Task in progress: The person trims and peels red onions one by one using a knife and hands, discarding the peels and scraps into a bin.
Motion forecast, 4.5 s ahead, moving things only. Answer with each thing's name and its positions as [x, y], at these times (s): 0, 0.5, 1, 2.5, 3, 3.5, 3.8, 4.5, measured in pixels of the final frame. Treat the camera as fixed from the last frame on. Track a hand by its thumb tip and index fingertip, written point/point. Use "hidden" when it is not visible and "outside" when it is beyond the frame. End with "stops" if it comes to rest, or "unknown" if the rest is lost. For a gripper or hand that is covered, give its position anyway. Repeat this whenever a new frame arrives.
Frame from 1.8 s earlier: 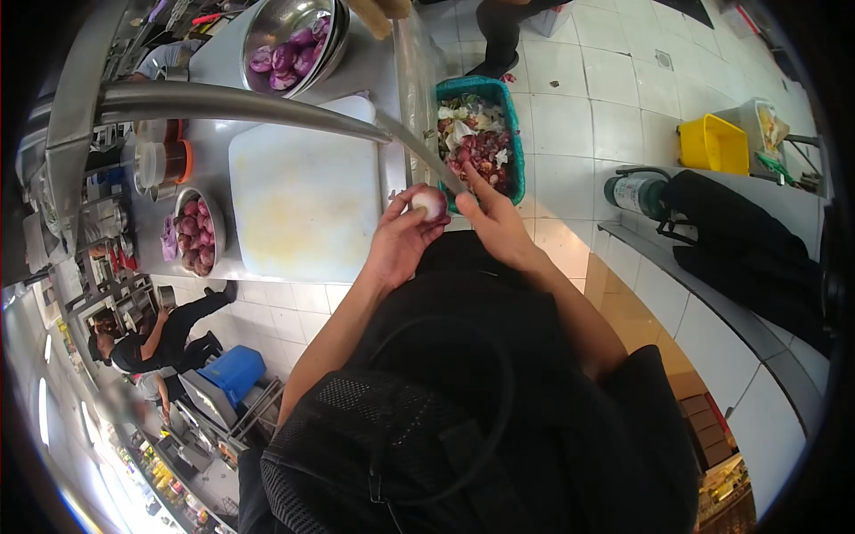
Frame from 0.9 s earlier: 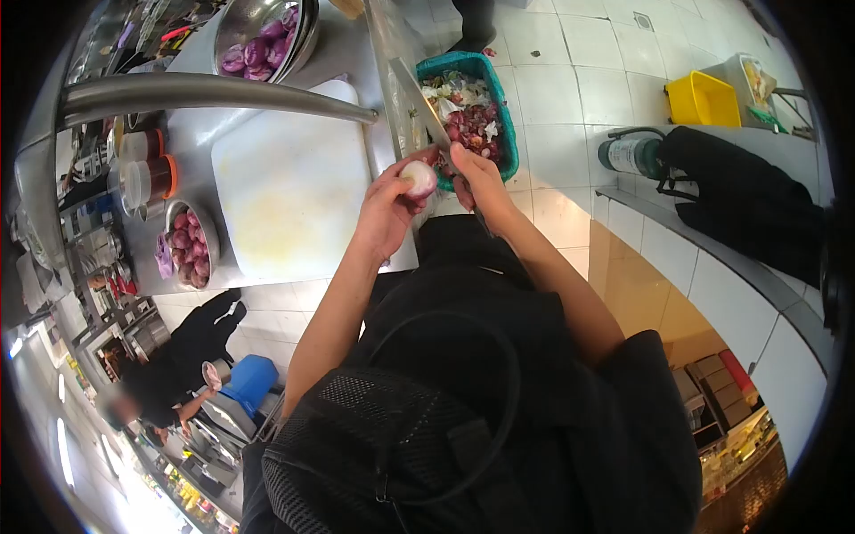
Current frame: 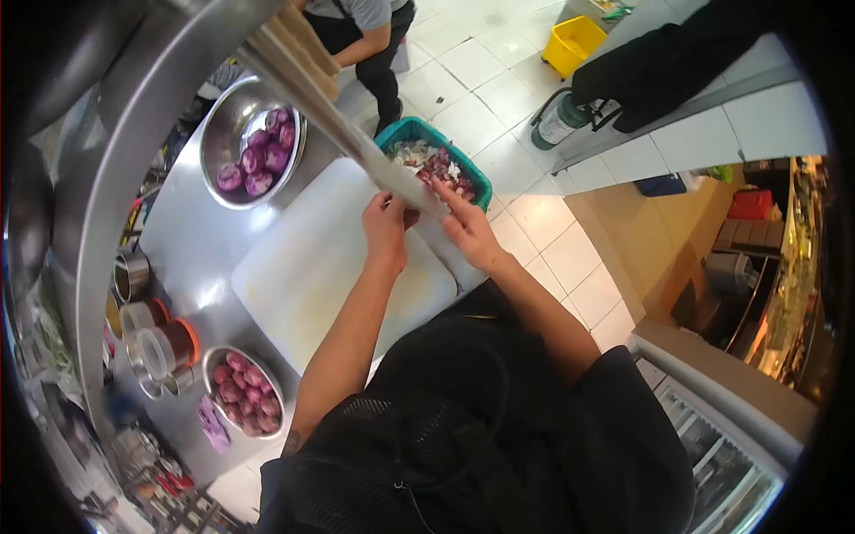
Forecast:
steel cleaver: [409, 188] [390, 200] [417, 161] [374, 220] [371, 244] [417, 190] [424, 148] [430, 143]
pale red onion: [413, 195] [412, 186] [410, 216] [382, 232] [399, 242] [417, 252] [429, 235] [313, 255]
left hand: [408, 187]/[406, 183] [404, 184]/[403, 175] [403, 205]/[410, 194] [370, 230]/[378, 214] [376, 247]/[381, 219] [411, 248]/[416, 227] [431, 235]/[428, 212] [279, 246]/[293, 231]
right hand: [443, 211]/[441, 176] [422, 224]/[430, 174] [445, 194]/[435, 176] [421, 243]/[410, 194] [423, 262]/[404, 216] [453, 212]/[438, 186] [456, 164]/[441, 155] [451, 160]/[437, 166]

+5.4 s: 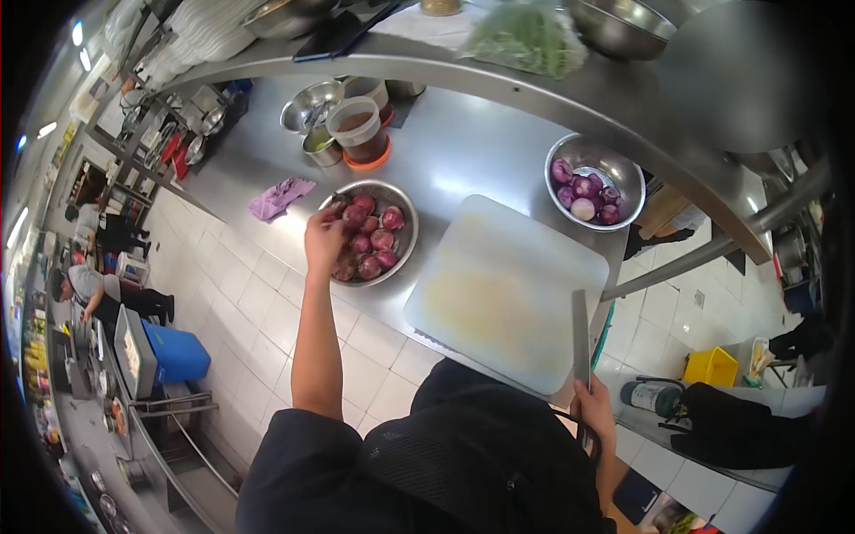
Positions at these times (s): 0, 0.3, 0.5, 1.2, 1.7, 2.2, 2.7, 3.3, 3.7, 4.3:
steel cleaver: [581, 347] [568, 344] [571, 346] [586, 343] [594, 355] [570, 309] [593, 317] [593, 332] [593, 334] [592, 318]
dark red onion: hidden hidden [372, 211] [555, 337] [556, 336] [554, 333] [530, 324] [567, 330] [567, 330] [557, 320]
left hand: [342, 221]/[338, 210] [356, 222]/[356, 206] [375, 219]/[369, 197] [554, 344]/[558, 324] [556, 344]/[561, 323] [549, 339]/[555, 321] [530, 333]/[538, 312] [569, 340]/[571, 318] [568, 341]/[571, 318] [557, 325]/[555, 303]
right hand: [581, 376]/[583, 359] [566, 377]/[564, 380] [569, 376]/[566, 380] [592, 383]/[587, 368] [605, 390]/[596, 382] [567, 346]/[572, 341] [599, 360]/[607, 342] [596, 374]/[601, 359] [598, 375]/[602, 362] [594, 361]/[600, 343]

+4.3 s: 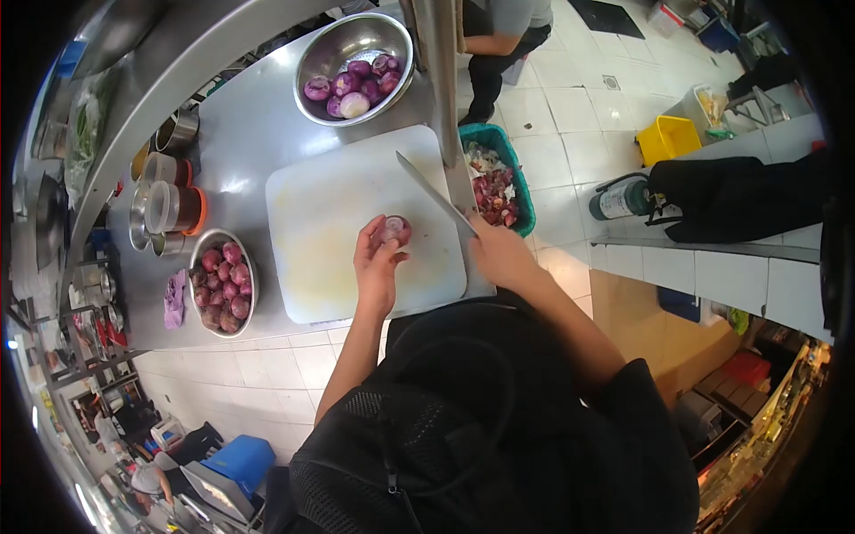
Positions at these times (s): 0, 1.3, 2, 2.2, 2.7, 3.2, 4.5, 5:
steel cleaver: [440, 198] [479, 197] [482, 209] [481, 206] [519, 165] [483, 204] [494, 185] [491, 176]
dark red onion: [395, 231] [480, 222] [499, 201] [500, 200] [499, 214] [503, 197] [497, 220] [497, 211]
left hand: [395, 238]/[385, 215] [503, 215]/[489, 192] [493, 199]/[487, 193] [491, 197]/[493, 195] [495, 208]/[492, 197] [497, 199]/[498, 193] [490, 199]/[493, 195] [496, 202]/[492, 194]
right hand: [475, 238]/[472, 214] [521, 228]/[515, 194] [518, 229]/[526, 188] [514, 233]/[528, 187] [539, 188]/[514, 198] [519, 230]/[525, 186] [520, 219]/[517, 195] [527, 198]/[523, 185]

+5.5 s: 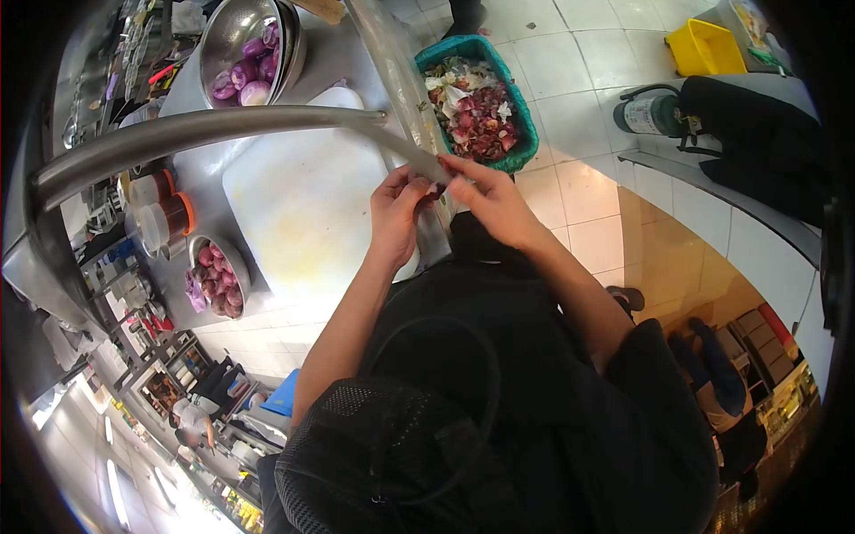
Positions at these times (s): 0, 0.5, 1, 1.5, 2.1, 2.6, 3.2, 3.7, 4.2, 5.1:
steel cleaver: [407, 151] [389, 177] [434, 131] [390, 174] [472, 97] [393, 177] [383, 187] [454, 109] [423, 121] [391, 176]
dark red onion: [426, 188] [434, 164] [431, 183] [432, 162] [434, 181] [432, 174] [428, 165] [428, 178] [416, 175] [428, 156]
left hand: [422, 177]/[423, 158] [422, 175]/[425, 158] [421, 177]/[430, 160] [408, 174]/[423, 159] [414, 172]/[437, 165] [405, 176]/[428, 162] [409, 178]/[419, 166] [417, 172]/[426, 156] [404, 174]/[417, 155] [419, 165]/[419, 151]
right hand: [450, 178]/[442, 145] [440, 207]/[464, 145] [472, 170]/[447, 168] [444, 207]/[465, 140] [497, 133]/[470, 143] [441, 219]/[462, 147] [429, 218]/[454, 145] [487, 131]/[466, 167] [457, 145]/[455, 180] [432, 210]/[454, 139]

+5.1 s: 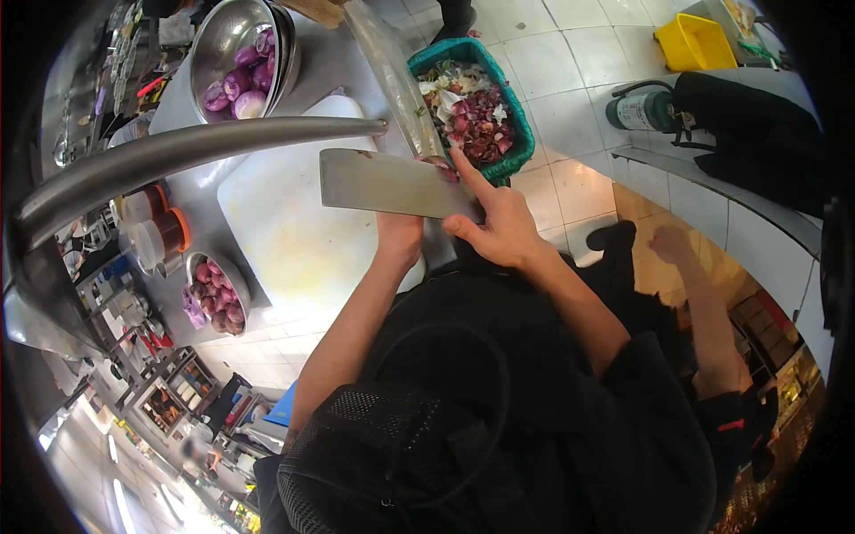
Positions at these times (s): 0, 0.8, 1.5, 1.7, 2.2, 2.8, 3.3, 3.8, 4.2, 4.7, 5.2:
steel cleaver: [398, 187] [400, 184] [477, 110] [442, 141] [461, 119] [401, 183] [445, 135] [442, 149] [405, 191] [452, 132] [427, 143]
dark red onion: [433, 164] [438, 164] [441, 196] [436, 181] [441, 190] [437, 173] [434, 186] [435, 183] [438, 171] [435, 196] [439, 193]
left hand: [425, 174]/[423, 159] [417, 178]/[426, 158] [425, 194]/[440, 166] [424, 184]/[433, 158] [429, 186]/[439, 163] [435, 184]/[434, 164] [432, 179]/[431, 166] [424, 178]/[430, 167] [433, 182]/[435, 165] [425, 187]/[430, 170] [432, 179]/[435, 159]
right hand: [442, 221]/[460, 147] [452, 221]/[470, 147] [512, 135]/[483, 168] [491, 187]/[476, 150] [498, 149]/[472, 148] [456, 226]/[463, 167] [488, 173]/[477, 208] [481, 197]/[478, 152] [459, 228]/[467, 164] [486, 169]/[475, 151] [473, 181]/[478, 138]

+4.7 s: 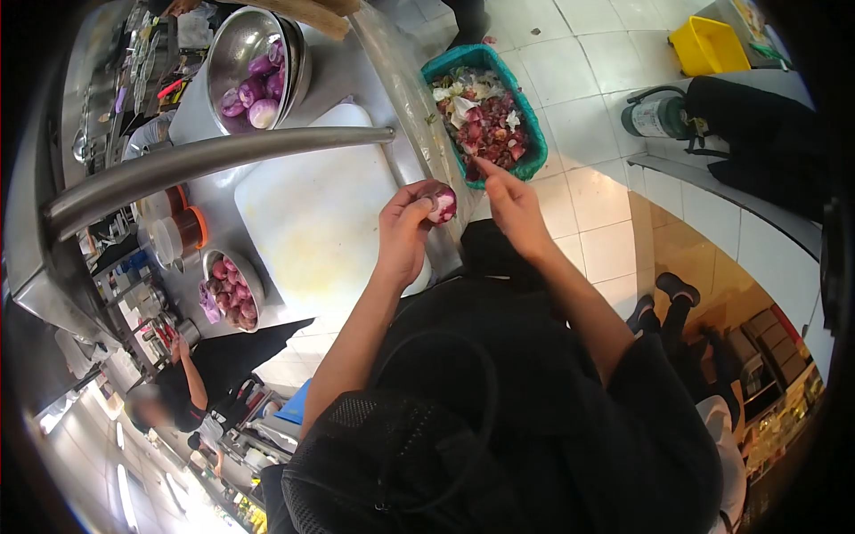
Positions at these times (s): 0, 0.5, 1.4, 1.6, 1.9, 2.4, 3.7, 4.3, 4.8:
steel cleaver: [454, 140] [429, 151] [457, 139] [451, 141] [414, 170] [453, 143] [457, 138] [432, 167] [454, 131]
right hand: [486, 176]/[478, 158] [472, 188]/[480, 146] [488, 169]/[472, 160] [487, 172]/[478, 155] [465, 206]/[461, 169] [489, 170]/[465, 163] [486, 170]/[478, 155] [478, 198]/[460, 175] [495, 167]/[468, 155]

